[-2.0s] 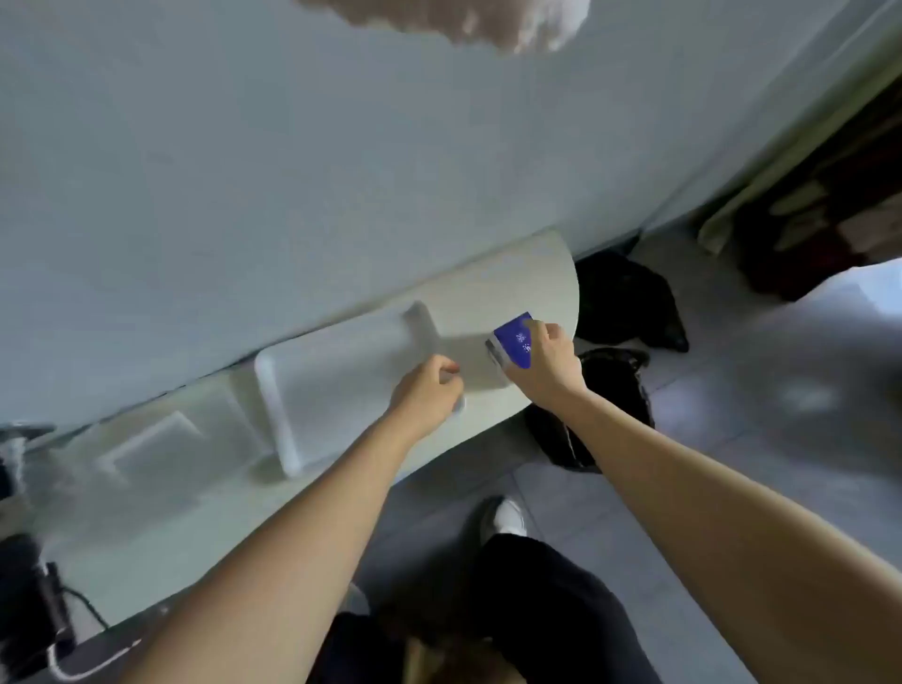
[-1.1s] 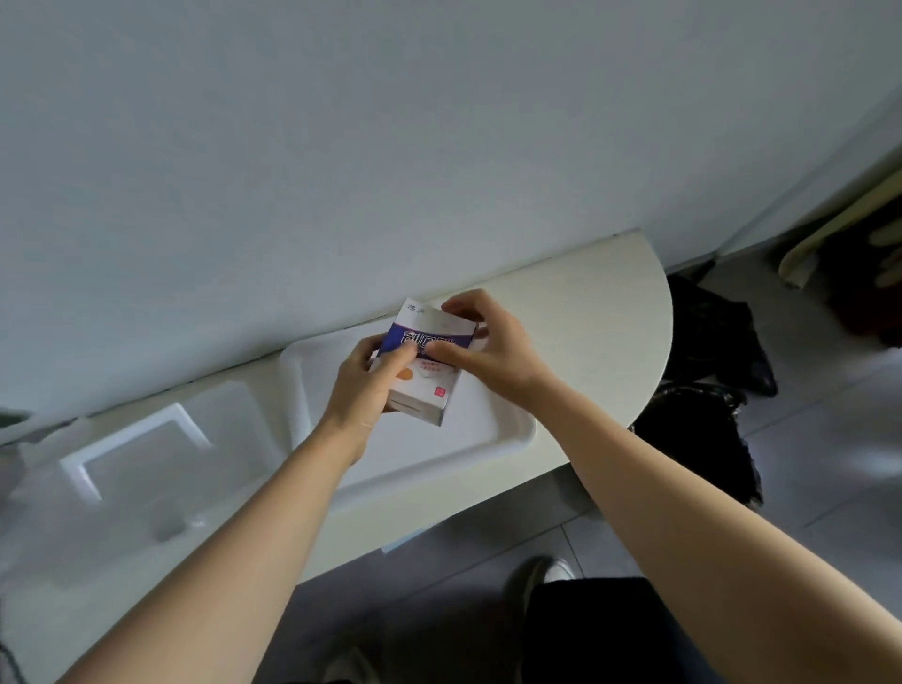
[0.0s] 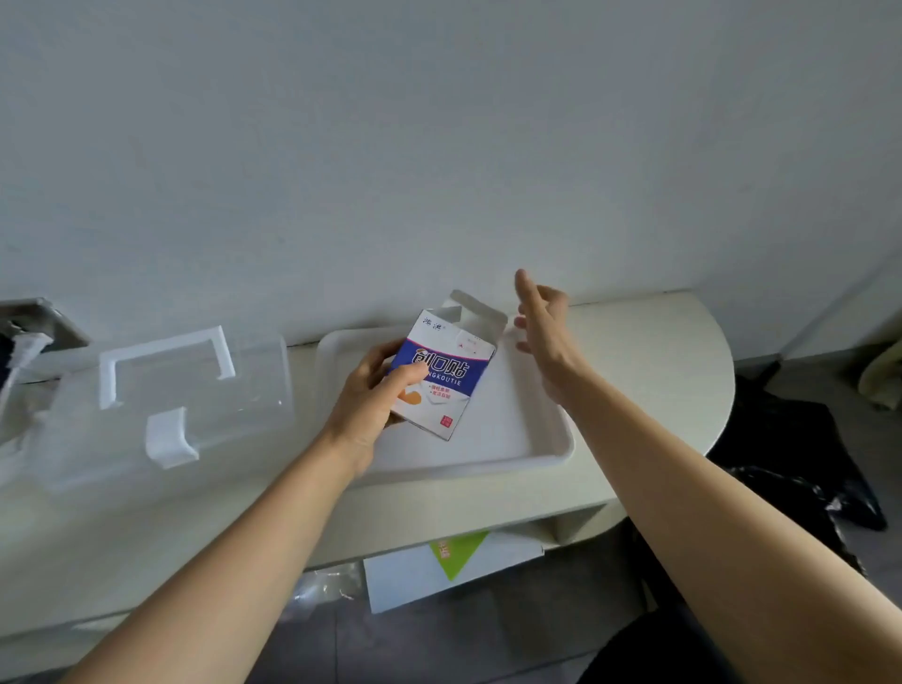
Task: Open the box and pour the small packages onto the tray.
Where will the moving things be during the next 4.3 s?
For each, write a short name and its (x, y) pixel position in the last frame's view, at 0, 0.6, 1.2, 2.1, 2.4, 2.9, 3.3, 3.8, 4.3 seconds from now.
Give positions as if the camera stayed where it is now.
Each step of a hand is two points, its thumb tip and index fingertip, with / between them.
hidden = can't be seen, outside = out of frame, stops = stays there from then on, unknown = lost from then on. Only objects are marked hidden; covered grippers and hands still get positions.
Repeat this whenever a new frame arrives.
blue and white bandage box: (441, 374) (484, 388) (635, 368) (614, 380) stops
transparent storage box with lid: (166, 416) (166, 416) (166, 416) (166, 416) (197, 423) (201, 437) (201, 450) (197, 444) (201, 441)
left hand: (427, 367)/(424, 346) (456, 345)/(463, 354) (610, 338)/(612, 337) (199, 453)/(213, 474) (164, 429)/(199, 464) (156, 443)/(194, 478) (75, 459)/(150, 483) (102, 505)/(119, 470) (114, 495)/(107, 476)
right hand: (513, 275)/(524, 292) (525, 340)/(514, 312) (677, 349)/(669, 343) (264, 424)/(245, 360) (252, 442)/(238, 386) (244, 469)/(231, 390) (250, 476)/(242, 400) (209, 477)/(225, 405) (186, 463)/(221, 395)

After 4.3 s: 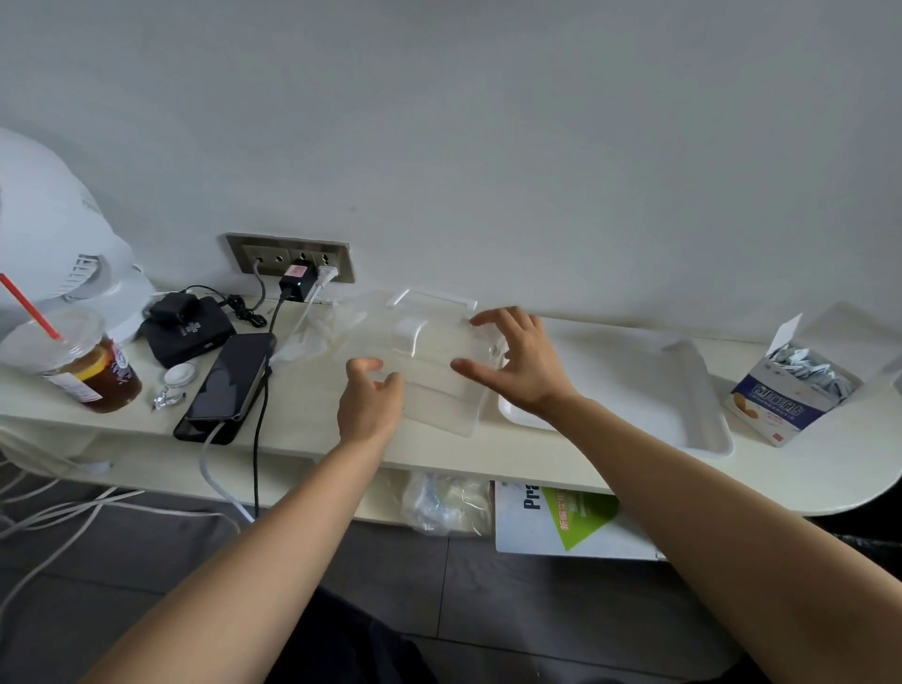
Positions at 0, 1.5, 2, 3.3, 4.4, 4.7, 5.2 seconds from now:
blue and white bandage box: (788, 395) (788, 395) (788, 395) (587, 337) (595, 327) (580, 316) (614, 333)
transparent storage box with lid: (423, 364) (404, 366) stops
bunch of bandage packets: hidden hidden hidden (666, 335) (646, 383) hidden hidden
bunch of bandage packets: hidden hidden hidden hidden (652, 345) (647, 367) hidden
left hand: (390, 375)/(382, 364) (584, 398)/(583, 386) (654, 407)/(657, 400) (573, 320)/(562, 339) (583, 311)/(572, 326) (555, 301)/(555, 320) (595, 315)/(616, 340)
right hand: (455, 361)/(472, 326) (673, 363)/(663, 351) (803, 374)/(789, 368) (694, 358)/(706, 365) (671, 339)/(671, 344) (676, 383)/(678, 390) (657, 340)/(658, 328)

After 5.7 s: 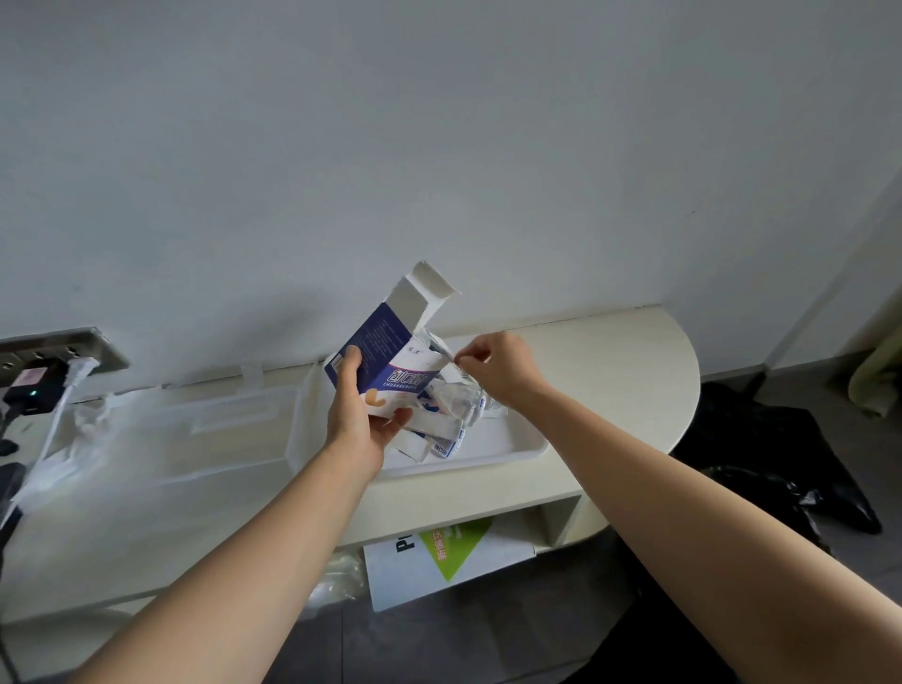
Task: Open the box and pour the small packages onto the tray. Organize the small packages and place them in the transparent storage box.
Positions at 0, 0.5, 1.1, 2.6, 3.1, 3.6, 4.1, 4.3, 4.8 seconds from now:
blue and white bandage box: (389, 361) (381, 355) (406, 351) (583, 348) stops
stack of bandage packets: hidden hidden hidden (436, 379) (426, 386) (409, 403) (367, 440) (367, 444) (370, 447)
left hand: (364, 346)/(391, 364) (353, 346)/(381, 365) (378, 337)/(414, 357) (395, 436)/(394, 413) (398, 442)/(404, 420) (410, 379)/(423, 376) (359, 403)/(372, 398) (366, 410)/(378, 403) (371, 411)/(384, 410)
right hand: (466, 359)/(458, 364) (439, 345)/(423, 326) (436, 358)/(440, 337) (440, 390)/(448, 387) (435, 394)/(441, 393) (410, 407)/(419, 399) (425, 409)/(432, 406) (414, 415)/(430, 400) (439, 399)/(444, 393)

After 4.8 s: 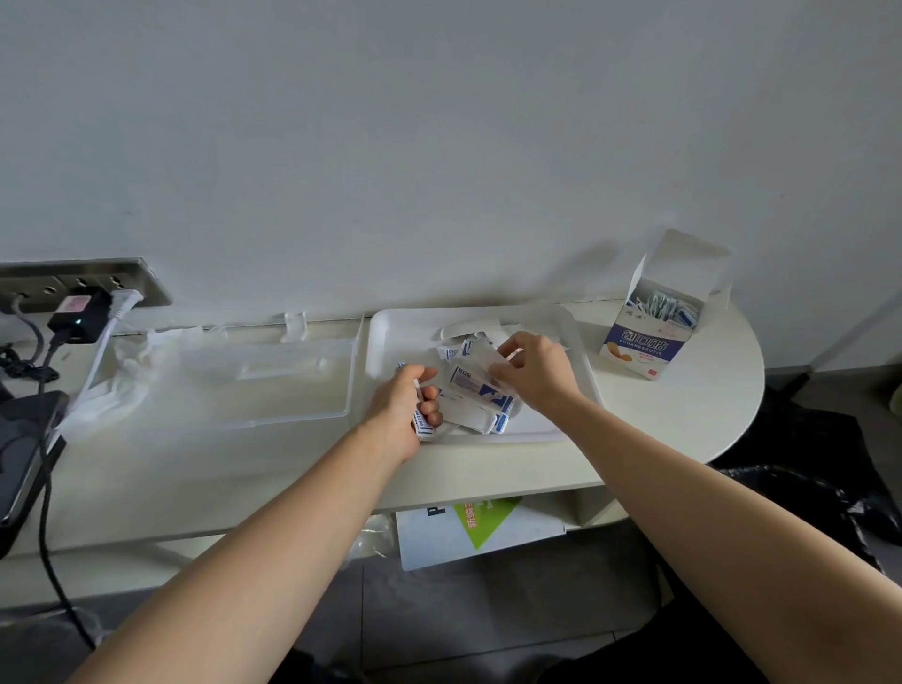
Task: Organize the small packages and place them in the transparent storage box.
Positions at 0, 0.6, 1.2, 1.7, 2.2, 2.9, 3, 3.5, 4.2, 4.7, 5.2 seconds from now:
stack of bandage packets: (421, 412) (440, 384) (472, 384) (542, 387) (543, 407) (527, 365) (501, 344) (292, 383) (205, 450) (227, 471) (218, 473)
left hand: (424, 376)/(438, 375) (448, 334)/(460, 359) (466, 336)/(489, 353) (522, 389)/(520, 370) (526, 409)/(526, 395) (500, 352)/(494, 367) (472, 326)/(472, 343) (250, 372)/(257, 384) (144, 433)/(151, 395) (143, 436)/(149, 397) (155, 412)/(149, 391)
right hand: (494, 369)/(498, 364) (458, 382)/(457, 375) (475, 380)/(480, 357) (558, 397)/(556, 390) (567, 411)/(560, 408) (540, 375)/(540, 367) (512, 354)/(515, 345) (320, 383)/(317, 372) (227, 437)/(222, 428) (242, 447)/(253, 443) (229, 410)/(245, 423)

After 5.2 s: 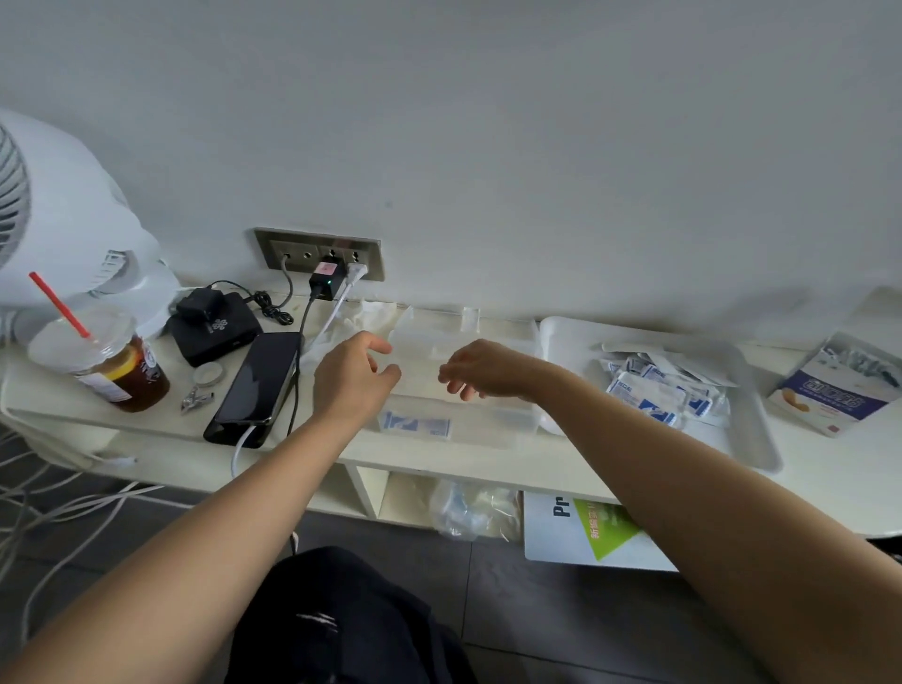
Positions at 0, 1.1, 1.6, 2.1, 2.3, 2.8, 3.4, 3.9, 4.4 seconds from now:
stack of bandage packets: hidden (639, 390) (665, 365) (658, 376) (659, 378) (647, 383) (655, 398) (651, 420) (663, 392)
left hand: (392, 360)/(388, 343) (610, 391)/(615, 366) (642, 371)/(649, 375) (650, 378)/(661, 378) (623, 377)/(646, 368) (621, 380)/(650, 368) (625, 391)/(638, 380) (632, 423)/(643, 410) (646, 382)/(647, 379)
right hand: (444, 371)/(446, 386) (647, 410)/(664, 398) (672, 376)/(677, 376) (663, 384)/(661, 385) (672, 379)/(682, 388) (648, 402)/(643, 398) (669, 422)/(680, 415) (676, 442)/(676, 429) (676, 400)/(678, 401)

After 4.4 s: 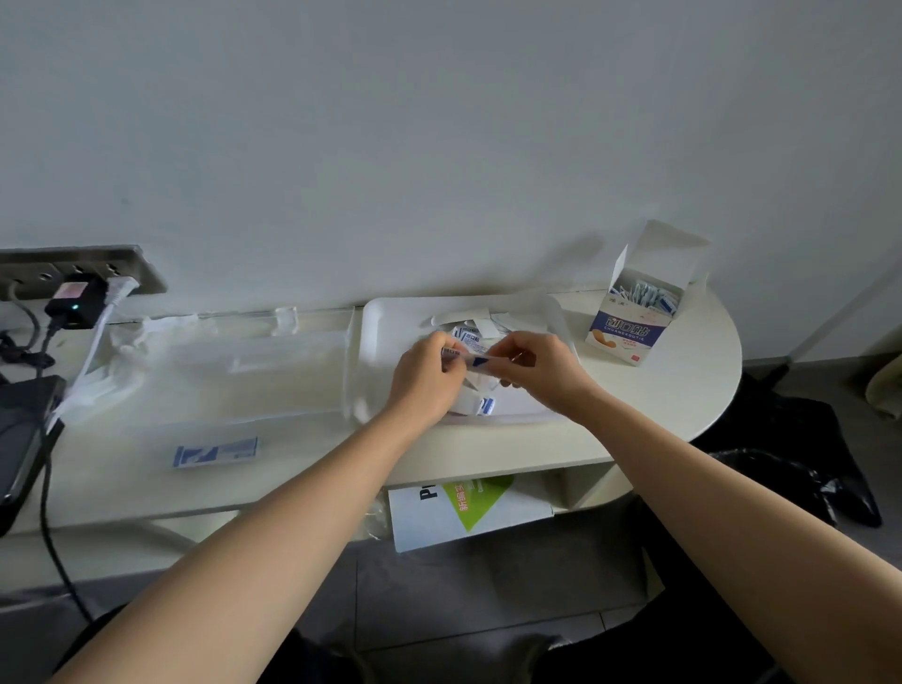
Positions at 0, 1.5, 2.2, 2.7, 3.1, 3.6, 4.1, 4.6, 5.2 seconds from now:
stack of bandage packets: (472, 360) (219, 451) stops
left hand: (457, 353)/(460, 349) (135, 395)/(135, 390) (131, 397)/(130, 386) (305, 358)/(316, 355) (437, 377)/(447, 369) (436, 383)/(445, 378) (439, 384)/(451, 381) (449, 372)/(452, 384) (452, 356)/(464, 360)
right hand: (485, 366)/(490, 365) (237, 425)/(244, 424) (220, 385)/(235, 404) (410, 335)/(398, 343) (484, 365)/(490, 349) (475, 376)/(490, 355) (473, 380)/(497, 357) (472, 374)/(484, 378) (460, 371)/(471, 358)

